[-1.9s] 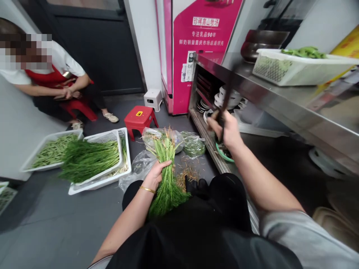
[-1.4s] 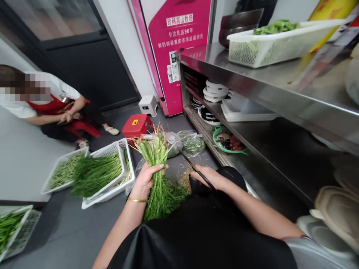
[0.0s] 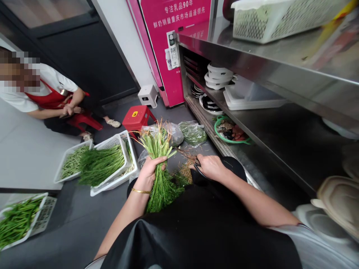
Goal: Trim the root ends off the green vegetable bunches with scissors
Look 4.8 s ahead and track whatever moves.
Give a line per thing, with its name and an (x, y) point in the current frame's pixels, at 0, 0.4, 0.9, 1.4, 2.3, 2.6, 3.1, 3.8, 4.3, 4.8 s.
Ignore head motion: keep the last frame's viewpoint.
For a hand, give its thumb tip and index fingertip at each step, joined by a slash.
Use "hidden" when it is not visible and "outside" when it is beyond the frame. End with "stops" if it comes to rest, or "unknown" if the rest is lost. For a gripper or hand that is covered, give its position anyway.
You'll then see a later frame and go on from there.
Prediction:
bunch of leafy green vegetables: (160, 170) (161, 170) (162, 170) (162, 172) (163, 172) (165, 174) (166, 176) (167, 176) (167, 175) (160, 176)
large black-handled scissors: (194, 159) (194, 159) (195, 161) (197, 160) (194, 160) (192, 162) (188, 163) (179, 153) (171, 159) (198, 156)
left hand: (169, 157)/(164, 158) (171, 158)/(167, 161) (170, 158)/(168, 158) (171, 162)/(168, 160) (173, 160)/(170, 160) (175, 162)/(171, 163) (176, 162)/(171, 162) (177, 166)/(175, 162) (174, 165)/(173, 162) (163, 161)/(167, 162)
right hand: (189, 166)/(199, 162) (188, 164)/(197, 162) (189, 166)/(198, 166) (191, 165)/(199, 163) (189, 168)/(199, 162) (189, 169)/(198, 165) (187, 169)/(192, 168) (174, 159)/(179, 161) (174, 163)/(178, 162) (196, 160)/(199, 159)

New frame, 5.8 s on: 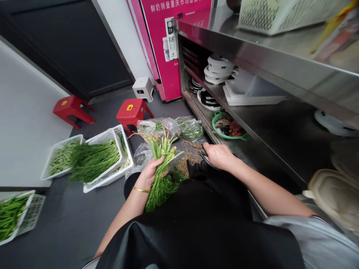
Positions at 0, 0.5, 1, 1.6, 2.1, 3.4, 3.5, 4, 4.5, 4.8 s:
large black-handled scissors: (200, 149) (195, 158) (196, 159) (194, 159) (201, 160) (200, 161) (203, 159) (201, 157) (202, 158) (203, 160)
left hand: (165, 158)/(169, 154) (161, 156)/(172, 158) (166, 159)/(169, 157) (165, 158)/(168, 160) (166, 158)/(164, 161) (167, 158)/(168, 159) (167, 158)/(168, 159) (169, 160)/(171, 160) (172, 161)/(173, 159) (172, 162)/(171, 159)
right hand: (202, 154)/(205, 150) (193, 167)/(199, 166) (190, 165)/(198, 161) (189, 164)/(196, 162) (196, 163)/(201, 164) (197, 164)/(205, 164) (198, 161)/(205, 161) (197, 162)/(204, 157) (199, 164)/(206, 160) (199, 166)/(207, 164)

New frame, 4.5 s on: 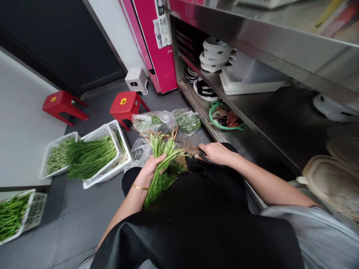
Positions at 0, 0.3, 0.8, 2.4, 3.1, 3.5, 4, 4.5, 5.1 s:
bunch of leafy green vegetables: (161, 167) (160, 167) (160, 166) (161, 166) (161, 167) (161, 167) (164, 168) (159, 165) (159, 145)
large black-handled scissors: (197, 150) (198, 152) (198, 151) (196, 151) (197, 151) (197, 151) (196, 152) (194, 143) (163, 128)
left hand: (167, 154)/(169, 152) (167, 156)/(166, 153) (166, 155)/(167, 153) (168, 155)/(167, 156) (169, 155)/(166, 157) (169, 155)/(166, 157) (172, 158)/(170, 156) (160, 146)/(165, 151) (152, 138)/(151, 131)
right hand: (194, 157)/(202, 152) (195, 158)/(203, 156) (196, 156)/(203, 154) (194, 157)/(201, 153) (192, 156)/(201, 152) (193, 156)/(202, 152) (192, 157)/(200, 156) (186, 149)/(188, 152) (155, 137)/(154, 141)

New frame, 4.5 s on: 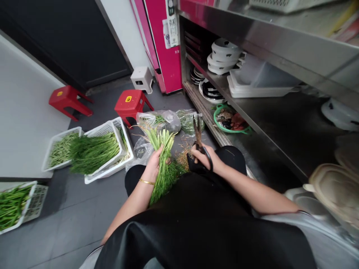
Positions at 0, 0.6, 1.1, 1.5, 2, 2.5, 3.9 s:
bunch of leafy green vegetables: (163, 164) (165, 144) (159, 159) (144, 164) (150, 164) stops
large black-handled scissors: (200, 143) (170, 127) (164, 144) (189, 150) (181, 153) (186, 150) (190, 151)
left hand: (164, 145)/(169, 150) (159, 136)/(158, 129) (155, 143)/(156, 141) (148, 146)/(148, 145) (156, 148)/(154, 155) (145, 142)/(157, 148) (159, 155)/(156, 159)
right hand: (191, 149)/(193, 152) (161, 135)/(159, 139) (158, 150)/(158, 153) (183, 156)/(188, 155) (177, 158)/(183, 162) (181, 156)/(186, 159) (187, 157)/(193, 154)

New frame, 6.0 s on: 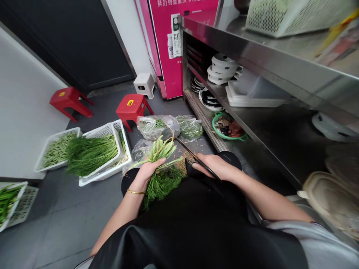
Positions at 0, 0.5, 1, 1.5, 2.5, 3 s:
large black-handled scissors: (196, 158) (201, 159) (200, 160) (185, 164) (186, 168) (187, 170)
right hand: (193, 166)/(198, 165) (196, 165)/(204, 160) (197, 168)/(202, 167) (184, 171)/(190, 165) (184, 176)/(190, 172) (183, 178)/(189, 176)

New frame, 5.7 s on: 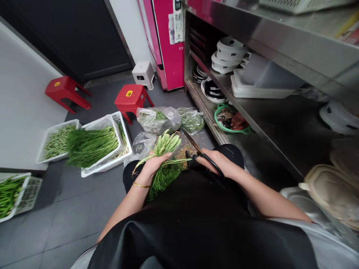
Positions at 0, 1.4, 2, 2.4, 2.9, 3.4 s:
bunch of leafy green vegetables: (163, 162) hidden (169, 165) (170, 166) (172, 166) (173, 172)
large black-handled scissors: (200, 152) (183, 158) (204, 155) (202, 156) (203, 155) (192, 148)
right hand: (196, 160)/(201, 163) (187, 163)/(191, 158) (208, 159)/(210, 155) (206, 160)/(208, 155) (203, 161)/(209, 156) (199, 151)/(200, 145)

